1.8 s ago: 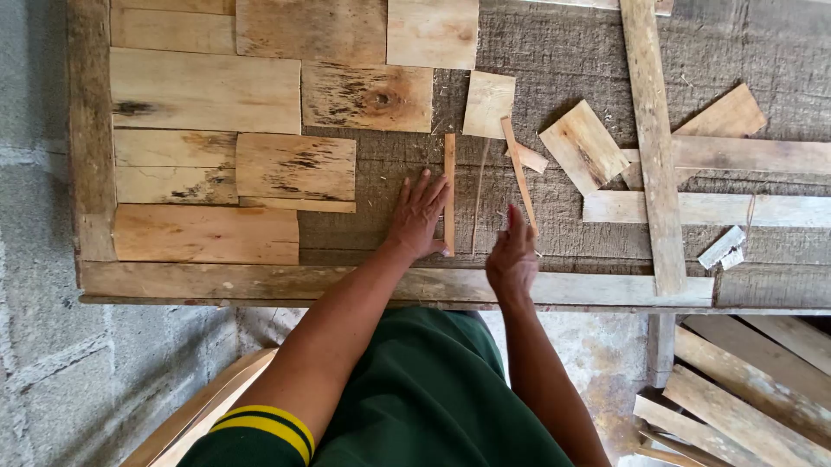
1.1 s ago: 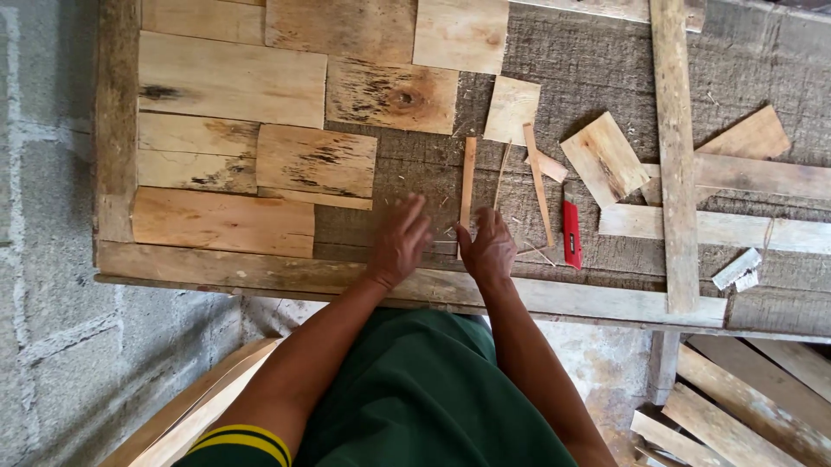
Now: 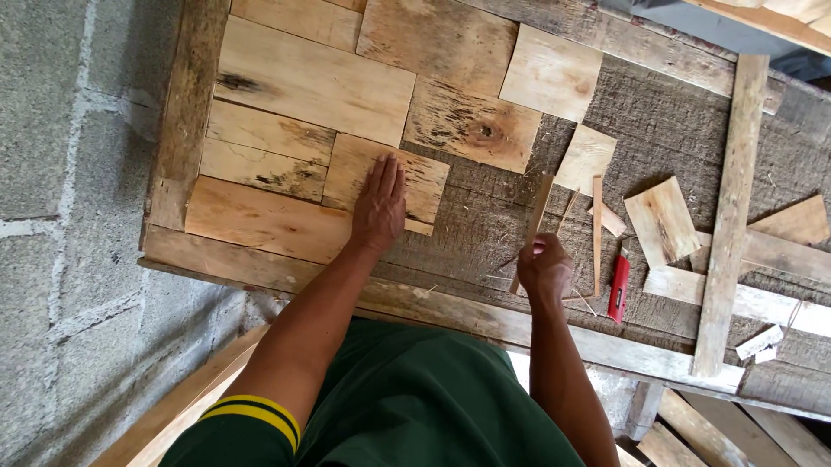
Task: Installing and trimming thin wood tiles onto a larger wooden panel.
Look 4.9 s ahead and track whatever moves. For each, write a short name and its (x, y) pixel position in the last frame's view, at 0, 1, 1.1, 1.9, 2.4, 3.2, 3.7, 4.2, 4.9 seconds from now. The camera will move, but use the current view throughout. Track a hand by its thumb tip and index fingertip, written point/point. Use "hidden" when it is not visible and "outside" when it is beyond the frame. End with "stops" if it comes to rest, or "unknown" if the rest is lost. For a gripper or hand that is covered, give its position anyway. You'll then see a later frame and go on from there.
thin orange-tan wood strip: (532, 231) (458, 161) (458, 159) (458, 163) (463, 166) (463, 166) (463, 167) (459, 165) (455, 164)
left hand: (406, 193)/(398, 162) (400, 196)/(407, 160) (399, 196)/(409, 159) (400, 198)/(409, 159) (399, 194)/(409, 158) (402, 193)/(412, 151) stops
right hand: (525, 247)/(537, 243) (462, 170)/(460, 159) (462, 169)/(459, 158) (473, 179)/(478, 168) (517, 185)/(520, 182) (513, 184)/(520, 184) (514, 185)/(518, 189) (503, 176)/(510, 163) (605, 279)/(627, 278)

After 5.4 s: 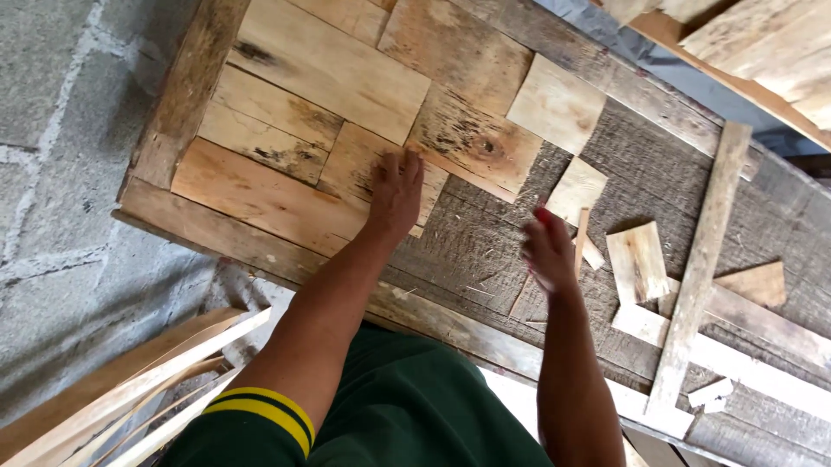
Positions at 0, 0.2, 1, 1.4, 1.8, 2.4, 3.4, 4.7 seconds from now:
thin orange-tan wood strip: (461, 173) (450, 165) (441, 162) (436, 158) (442, 160) (457, 170) (480, 179) (466, 180)
red utility knife: (544, 223) (466, 174) (434, 146) (428, 142) (432, 144) (456, 158) (404, 123) (592, 260)
left hand: (411, 194)/(416, 155) (408, 193)/(417, 151) (411, 189)/(418, 150) (408, 187)/(418, 148) (399, 181)/(415, 148) (398, 184)/(415, 149) (415, 187)/(415, 156) (413, 189)/(416, 150)
right hand: (534, 223)/(532, 212) (465, 177)/(466, 162) (444, 154)/(438, 143) (440, 152)/(432, 140) (448, 158)/(439, 147) (467, 171)/(458, 155) (408, 140)/(422, 134) (579, 254)/(600, 265)

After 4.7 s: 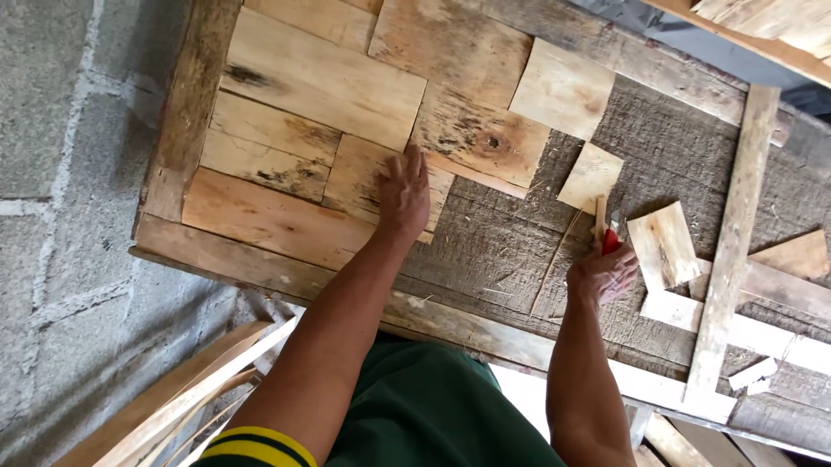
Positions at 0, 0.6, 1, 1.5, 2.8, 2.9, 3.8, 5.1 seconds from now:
thin orange-tan wood strip: (470, 174) (472, 173) (471, 171) (469, 171) (518, 163) (495, 173) (471, 172) (466, 166)
red utility knife: (610, 244) (530, 197) (603, 219) (570, 234) stops
right hand: (596, 238)/(620, 247) (521, 195)/(528, 190) (591, 223)/(616, 223) (481, 182)/(483, 174) (495, 165)/(495, 164) (482, 169)/(482, 170) (481, 177)/(475, 181) (466, 169)/(456, 158)

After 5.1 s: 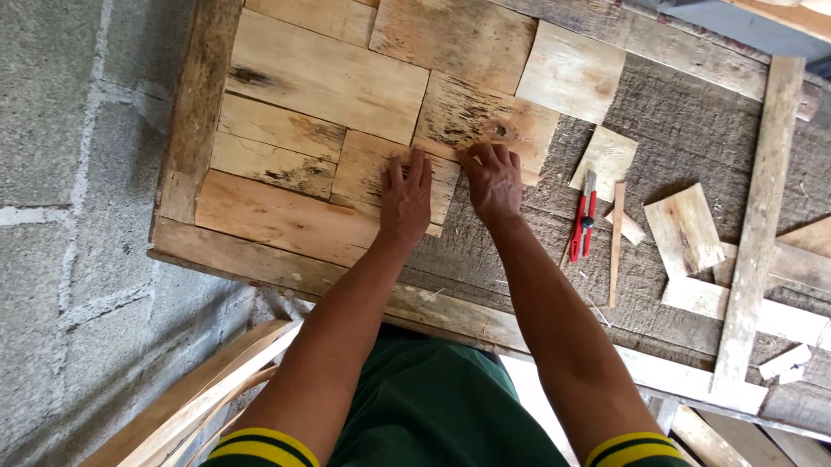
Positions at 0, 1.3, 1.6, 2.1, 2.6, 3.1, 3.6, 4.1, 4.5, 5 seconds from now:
thin pale wood strip: (434, 230) (434, 230) (434, 230) (434, 230) (434, 230) (434, 230) (434, 230) (434, 230) (380, 221) (381, 221)
left hand: (418, 192)/(423, 153) (419, 193)/(431, 146) (416, 190)/(430, 146) (416, 190)/(428, 147) (415, 195)/(426, 149) (412, 191)/(419, 148) (403, 207)/(400, 176) (350, 256)/(326, 220) (356, 263)/(342, 225) (355, 263)/(340, 225)
right hand: (470, 163)/(459, 152) (509, 194)/(545, 177) (513, 199)/(537, 177) (513, 198)/(545, 176) (509, 202)/(538, 177) (494, 190)/(525, 161) (482, 246)/(521, 221) (406, 281)/(429, 242) (421, 252)/(429, 230) (419, 240)/(432, 231)

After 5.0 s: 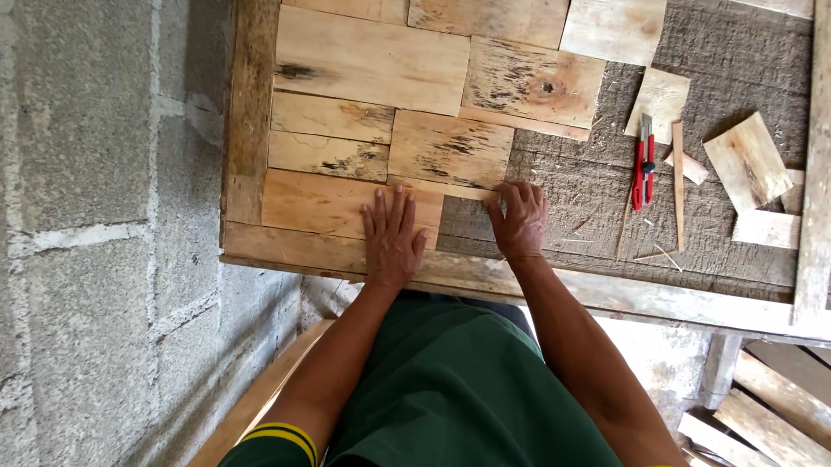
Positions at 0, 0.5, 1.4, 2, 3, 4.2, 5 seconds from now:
right hand: (486, 201)/(498, 189) (448, 197)/(448, 188) (440, 194)/(439, 186) (494, 200)/(498, 191) (496, 187)/(499, 191) (503, 183)/(501, 180) (505, 183)/(503, 181)

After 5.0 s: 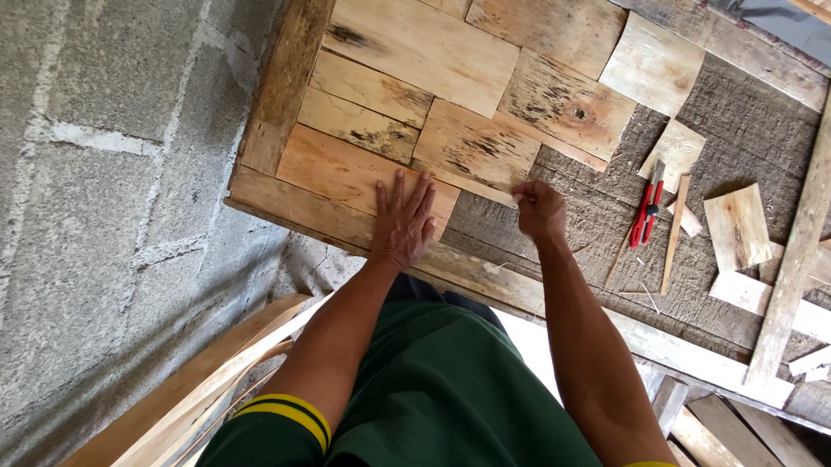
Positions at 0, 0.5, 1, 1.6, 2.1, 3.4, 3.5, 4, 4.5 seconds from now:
thin orange-tan wood strip: (551, 141) (551, 141) (551, 141) (551, 141) (551, 141) (600, 121) (611, 117) (711, 85) (711, 85)
left hand: (434, 218)/(433, 182) (434, 219)/(432, 182) (433, 219)/(432, 181) (431, 219)/(431, 180) (426, 213)/(430, 180) (447, 206)/(449, 164) stops
right hand: (517, 196)/(515, 193) (511, 197)/(515, 195) (510, 206)/(518, 193) (443, 206)/(466, 160) (443, 205)/(469, 160) (561, 143)/(560, 139) (560, 144)/(560, 140) (556, 146)/(557, 133) (514, 166)/(534, 129)

